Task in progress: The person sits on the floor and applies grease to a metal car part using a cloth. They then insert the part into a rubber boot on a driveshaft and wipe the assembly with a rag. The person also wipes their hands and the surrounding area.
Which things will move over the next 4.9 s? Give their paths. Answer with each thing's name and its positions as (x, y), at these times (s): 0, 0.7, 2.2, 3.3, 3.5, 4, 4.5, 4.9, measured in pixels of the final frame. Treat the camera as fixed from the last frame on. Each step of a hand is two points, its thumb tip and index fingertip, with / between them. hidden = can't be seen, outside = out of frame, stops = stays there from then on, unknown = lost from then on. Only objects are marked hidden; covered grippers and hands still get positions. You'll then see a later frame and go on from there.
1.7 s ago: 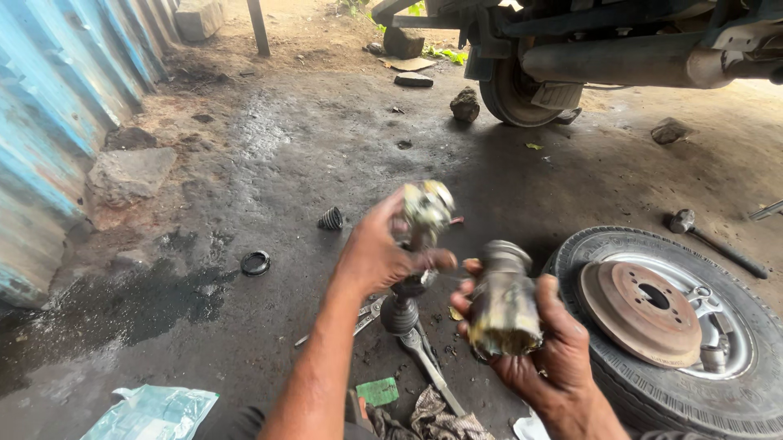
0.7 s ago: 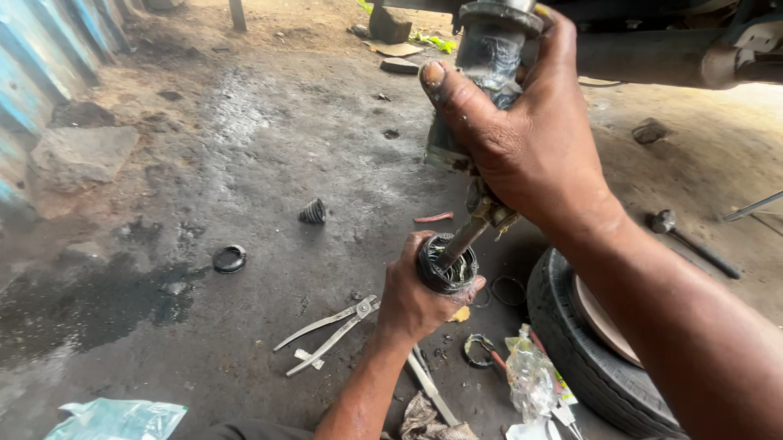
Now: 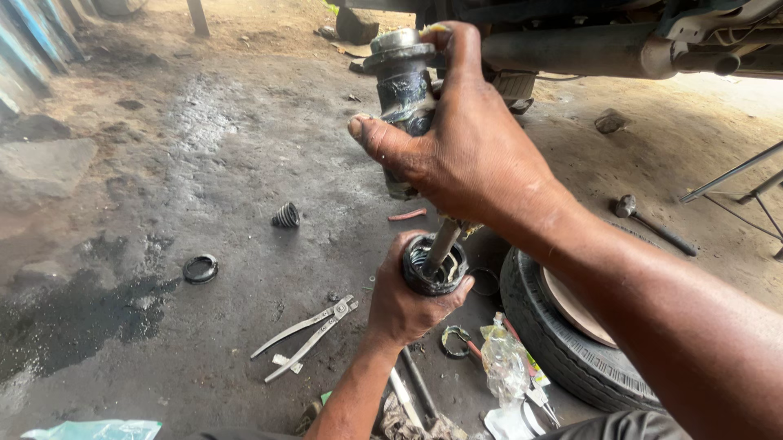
driveshaft with rubber boots: (433, 265) (454, 252) (428, 273) (441, 278) (433, 281) (393, 264) (362, 300) (382, 257)
metal CV joint housing: (405, 98) (426, 105) (496, 173) (449, 221) (440, 230) (415, 216) (380, 184) (395, 140)
left hand: (471, 283)/(435, 240) (502, 260)/(451, 206) (491, 269)/(432, 206) (493, 276)/(440, 199) (490, 271)/(443, 200) (475, 249)/(397, 193) (427, 258)/(403, 189) (440, 218)/(404, 153)
right hand: (358, 128)/(431, 34) (387, 96)/(466, 32) (501, 179)/(503, 122) (450, 126)/(427, 125) (442, 134)/(409, 117) (459, 122)/(430, 119) (328, 116)/(329, 96) (327, 38)/(306, 17)

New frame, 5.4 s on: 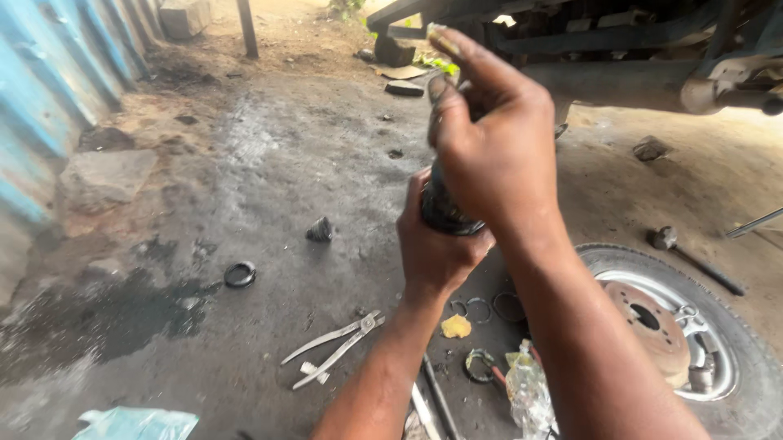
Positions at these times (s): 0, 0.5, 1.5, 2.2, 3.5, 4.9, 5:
driveshaft with rubber boots: (443, 220) (490, 316) (297, 365) (311, 355) stops
metal CV joint housing: (442, 186) (600, 222) (424, 329) hidden hidden (434, 331) (434, 331)
dirty brown rag: (416, 428) (416, 428) outside (449, 363) (441, 364) (392, 370) (396, 361)
left hand: (501, 215)/(458, 173) (475, 302)/(485, 298) (345, 359)/(332, 352) (416, 331)/(470, 328) (425, 316)/(442, 314) (333, 312)/(383, 273) (345, 311)/(394, 276)
right hand: (435, 88)/(437, 35) (641, 99)/(715, 46) outside (465, 389)/(461, 334) (418, 314)/(458, 282) (392, 316)/(388, 298) (399, 314)/(392, 306)

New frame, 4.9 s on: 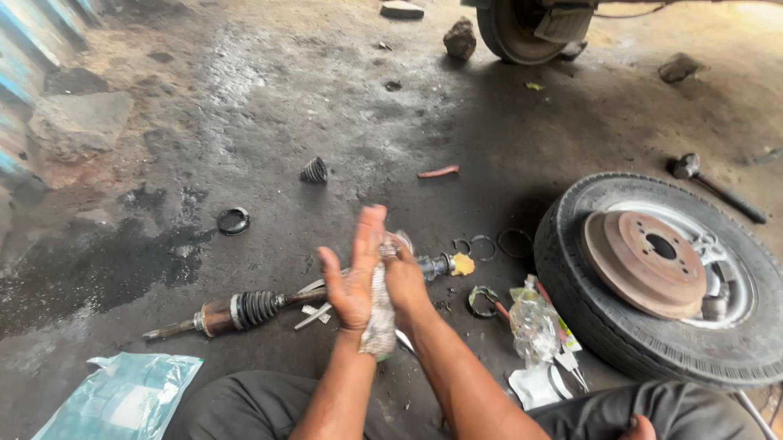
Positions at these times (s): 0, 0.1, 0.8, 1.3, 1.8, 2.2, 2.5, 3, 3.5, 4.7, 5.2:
dirty brown rag: (383, 306) (390, 297) (464, 299) (439, 293) (430, 280) (489, 289) (435, 289) (435, 252) (471, 235) (437, 272) (443, 258)
left hand: (320, 251)/(372, 210) (333, 250)/(384, 212) (450, 278)/(485, 270) (399, 262)/(458, 267) (434, 277)/(431, 224) (401, 239)/(344, 204) (433, 254)/(431, 230) (416, 254)/(403, 241) (413, 263)/(415, 245) (394, 292)/(390, 252) (394, 279)/(389, 244)
right hand: (386, 255)/(381, 238) (394, 254)/(387, 247) (469, 260)/(468, 273) (429, 297)/(432, 278) (464, 247)/(443, 263) (527, 248)/(488, 252) (434, 266)/(429, 264) (434, 289)/(417, 258) (467, 242)/(469, 227) (461, 282)/(424, 244) (464, 252)/(450, 244)

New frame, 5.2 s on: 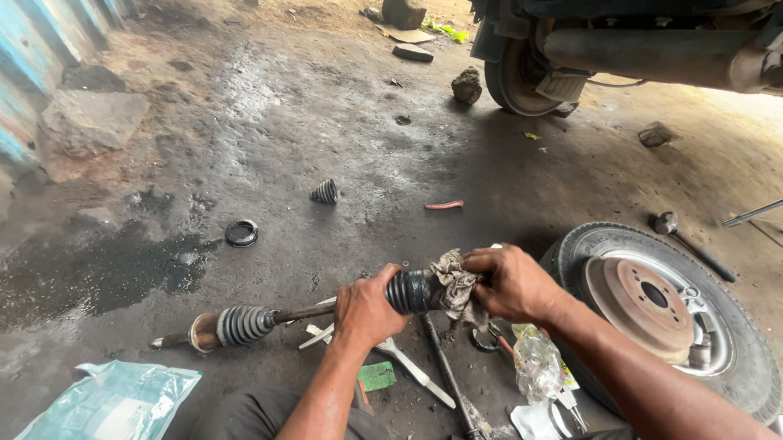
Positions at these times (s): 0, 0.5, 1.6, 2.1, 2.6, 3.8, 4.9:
metal CV joint housing: (440, 288) hidden hidden (437, 268) (444, 268) (438, 279) (446, 268)
dirty brown rag: (458, 288) (424, 252) (440, 292) (496, 261) (471, 295) (513, 264) (535, 268)
left hand: (405, 305)/(403, 270) (412, 308)/(399, 287) (388, 286)/(392, 257) (409, 290)/(400, 262) (412, 297)/(398, 265) (407, 299)/(401, 268) (409, 291)/(397, 260)
right hand: (480, 284)/(464, 275) (450, 255)/(455, 229) (451, 343)/(431, 306) (494, 293)/(513, 287) (495, 288)/(478, 266) (501, 307)/(493, 242) (553, 255)/(535, 255)

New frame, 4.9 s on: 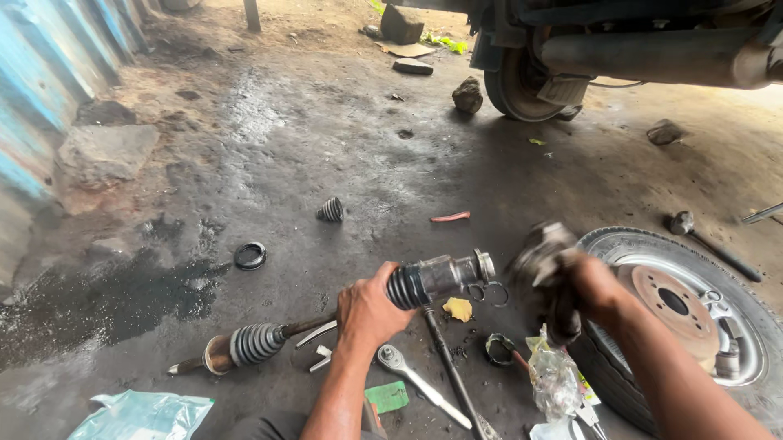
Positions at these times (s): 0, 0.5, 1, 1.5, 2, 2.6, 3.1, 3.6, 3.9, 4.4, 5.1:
driveshaft with rubber boots: (321, 321) (318, 316) (316, 319) (322, 316) (327, 315) (320, 318) (313, 322) (330, 323) (339, 328) (346, 327) (381, 333)
metal CV joint housing: (453, 274) (452, 273) (451, 271) (450, 270) (456, 274) (451, 273) (447, 272) (459, 288) (460, 294) (458, 294) (465, 311)
dirty brown rag: (544, 269) (428, 275) (464, 284) (494, 376) (545, 300) (437, 293) (504, 313) (424, 327) (451, 359) (428, 378) (442, 380)
left hand: (416, 299)/(402, 267) (411, 309)/(401, 270) (412, 292)/(398, 264) (412, 293)/(396, 262) (410, 300)/(405, 266) (416, 301)/(404, 267) (409, 296)/(395, 263) (416, 312)/(409, 275) (412, 316)/(411, 283) (416, 306)/(412, 278) (417, 329)/(421, 295)
right hand: (562, 256)/(544, 256) (449, 302)/(427, 255) (500, 342)/(502, 339) (526, 345)/(535, 332) (577, 275)/(557, 258) (437, 295)/(430, 271) (505, 345)/(483, 323) (479, 274)/(462, 271) (472, 278)/(446, 287) (442, 340)/(429, 335) (441, 311)/(434, 320)

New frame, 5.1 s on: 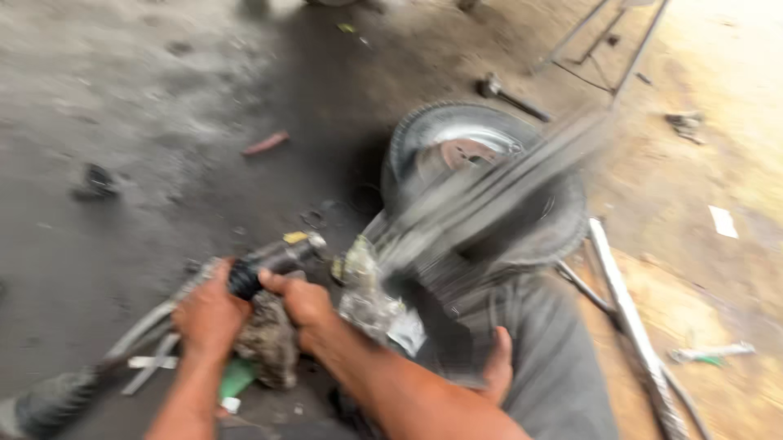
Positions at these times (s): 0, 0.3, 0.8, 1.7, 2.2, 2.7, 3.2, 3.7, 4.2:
driveshaft with rubber boots: (157, 332) (120, 345) (111, 356) (125, 355) (87, 379) stops
metal CV joint housing: (289, 254) (278, 253) (272, 258) (284, 265) (282, 267) (280, 271) stops
dirty brown rag: (269, 340) (272, 396) stops
grey checked cloth: (471, 232) (471, 232) (334, 246) (322, 337) (300, 255) (326, 258) (151, 294) (206, 268) (192, 262)
left hand: (243, 294)/(234, 257) (243, 291)/(222, 258) (240, 299)/(217, 261) (248, 307)/(234, 272) (268, 276)/(300, 273) (331, 340)/(313, 273) (101, 272)/(144, 253) (219, 254)/(244, 255) (211, 265)/(226, 266)
right hand: (253, 268)/(257, 277) (274, 410)/(276, 381) (331, 266)/(327, 241) (350, 332)/(340, 312) (302, 313)/(301, 243) (313, 205)/(295, 236) (259, 337)/(238, 318) (253, 303)/(181, 250) (263, 338)/(247, 302)

